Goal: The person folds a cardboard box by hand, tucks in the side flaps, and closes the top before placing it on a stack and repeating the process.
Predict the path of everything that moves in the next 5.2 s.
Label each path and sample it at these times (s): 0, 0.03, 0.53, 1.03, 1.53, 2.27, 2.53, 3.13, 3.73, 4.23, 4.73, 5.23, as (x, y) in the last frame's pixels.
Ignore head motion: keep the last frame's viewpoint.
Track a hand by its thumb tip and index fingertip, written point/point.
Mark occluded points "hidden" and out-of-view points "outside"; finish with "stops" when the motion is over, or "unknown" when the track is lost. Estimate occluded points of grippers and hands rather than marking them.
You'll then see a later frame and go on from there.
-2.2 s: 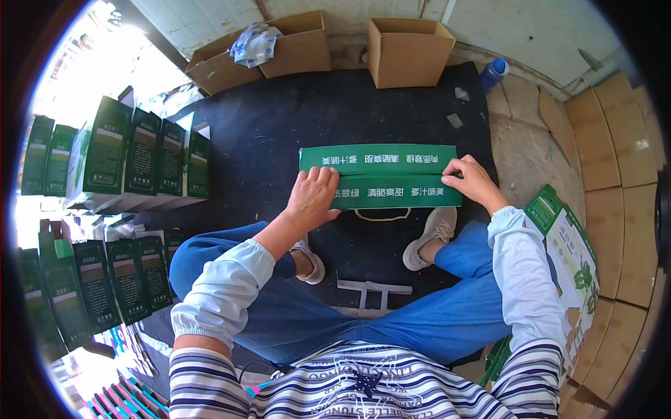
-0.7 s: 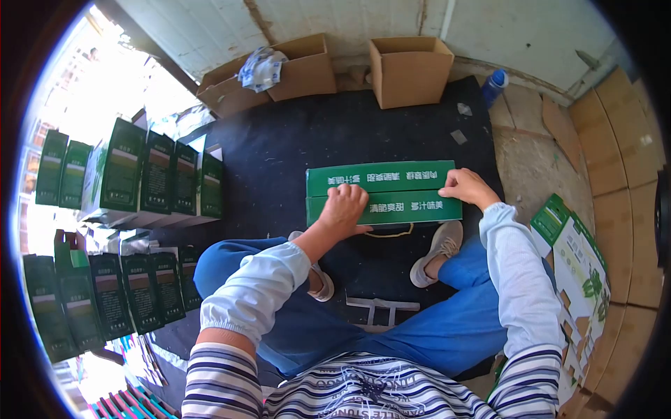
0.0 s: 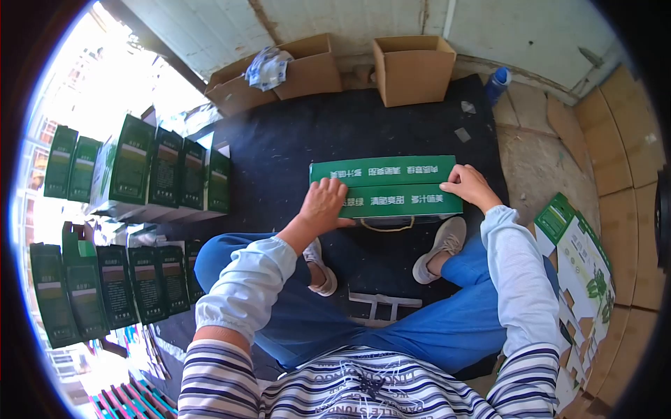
green radish gift box: (386, 189) (386, 188) (386, 189) (327, 56) (121, 118) (89, 165) (87, 168) (97, 149) stops
green radish gift box: (579, 255) (579, 255) (579, 255) (579, 255) (579, 255) (579, 255) (579, 255) (579, 255) (579, 255) (587, 261) (599, 235) (633, 138)
left hand: (351, 220)/(338, 188) (352, 218)/(337, 188) (321, 220)/(323, 202) (176, 61)/(171, 47) unknown
right hand: (446, 184)/(455, 181) (447, 182)/(456, 179) (441, 222)/(444, 204) (496, 117)/(478, 98) (188, 116)/(197, 119) (98, 140)/(114, 137) (104, 164)/(118, 157) (504, 165)/(494, 147) (558, 293)/(553, 288) (561, 261)/(552, 256) (597, 248)/(594, 249) (641, 213)/(636, 196)

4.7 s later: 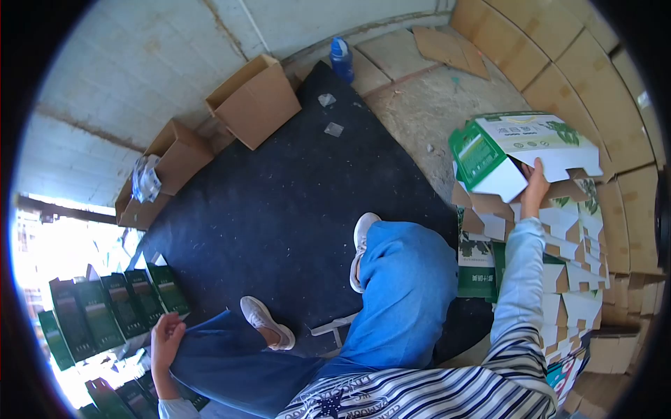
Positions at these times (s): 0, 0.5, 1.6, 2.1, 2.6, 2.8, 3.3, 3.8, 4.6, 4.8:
green radish gift box: (524, 152) (316, 11) (241, 287) (251, 272) (234, 270) (233, 277) (236, 276) (242, 272) (227, 292) (221, 295)
left hand: (183, 328)/(177, 315) (235, 331)/(214, 303) (206, 323)/(206, 310) (212, 315)/(184, 284) (227, 296)/(202, 268) (236, 282)/(207, 257) (240, 276)/(212, 251) (238, 299)/(231, 286) (278, 334)/(268, 321) (292, 338)/(272, 326)
right hand: (536, 159)/(534, 159) (552, 125)/(531, 96) (248, 219)/(234, 220) (202, 238)/(232, 215) (218, 206)/(198, 196) (234, 263)/(233, 250) (274, 365)/(273, 348) (269, 336)/(255, 317) (212, 231)/(224, 217) (226, 227)/(236, 213)

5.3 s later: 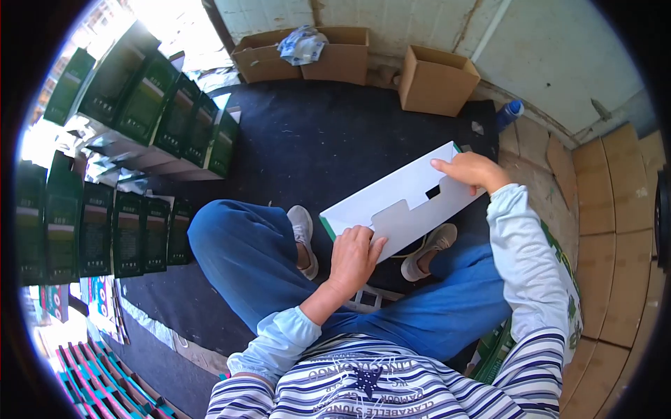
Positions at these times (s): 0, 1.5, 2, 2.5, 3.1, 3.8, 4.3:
green radish gift box: (401, 203) (412, 220) (412, 184) (392, 198) (391, 203) (392, 204) (382, 207)
left hand: (378, 245)/(370, 227) (321, 221)/(317, 222) (325, 209)/(337, 204) (285, 189)/(305, 184) (341, 195)/(326, 182) (330, 202)/(328, 186) (317, 211)/(314, 201)
right hand: (434, 163)/(460, 181) (483, 160)/(481, 165) (515, 137)/(484, 143) (498, 173)/(477, 180) (468, 176)/(459, 187) (466, 192)/(470, 170) (432, 214)/(435, 178)

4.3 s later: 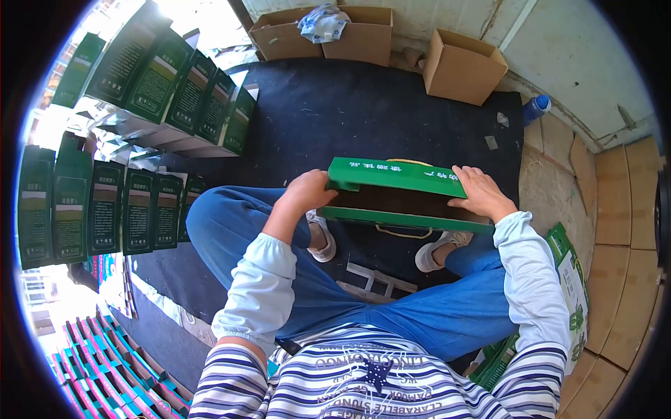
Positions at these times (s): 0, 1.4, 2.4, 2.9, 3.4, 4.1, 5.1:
left hand: (332, 194)/(330, 182) (341, 198)/(333, 184) (348, 191)/(327, 174) (346, 190)/(327, 153) (345, 189)/(326, 151) (366, 187)/(377, 156) (375, 190)/(379, 153)
right hand: (453, 205)/(458, 168) (444, 201)/(453, 174) (447, 201)/(454, 171) (470, 216)/(483, 214) (462, 216)/(473, 211) (437, 194)/(439, 161) (423, 197)/(420, 161)

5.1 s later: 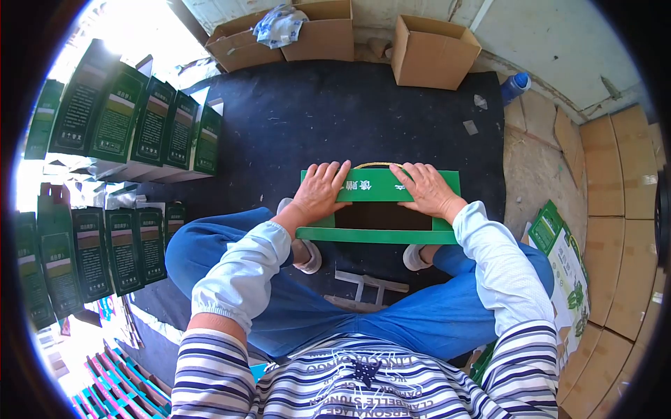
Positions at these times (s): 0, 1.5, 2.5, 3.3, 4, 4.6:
left hand: (349, 201)/(348, 162) (334, 196)/(305, 184) (300, 199)/(286, 185) (358, 182)/(350, 166) (361, 186)/(356, 163) (323, 192)/(317, 168)
right hand: (400, 202)/(394, 165) (440, 167)/(443, 165) (432, 183)/(435, 169) (420, 176)/(427, 168) (397, 181)/(401, 170) (429, 190)/(432, 178)

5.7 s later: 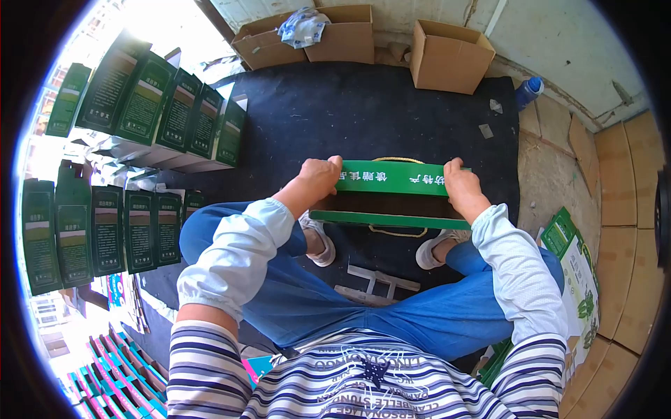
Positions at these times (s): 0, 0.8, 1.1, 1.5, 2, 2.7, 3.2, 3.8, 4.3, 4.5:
green radish gift box: (394, 195) (392, 196) (390, 195) (400, 195) (400, 195) (401, 195) (398, 194) (380, 150) (323, 129) (309, 125)
left hand: (334, 192)/(329, 168) (338, 202)/(314, 185) (339, 199)/(316, 183) (338, 200)/(315, 183) (346, 195)/(373, 177) (345, 192)/(371, 177) (301, 207)/(302, 186) (321, 145)/(314, 143) (315, 158)/(292, 139) (306, 151)/(283, 135)
right hand: (454, 196)/(454, 168) (456, 190)/(454, 168) (453, 193)/(455, 171) (465, 206)/(480, 183) (460, 209)/(473, 183) (460, 208)/(471, 161) (476, 236)/(476, 217) (445, 160)/(447, 162) (366, 154)/(377, 149) (353, 146)/(364, 140)

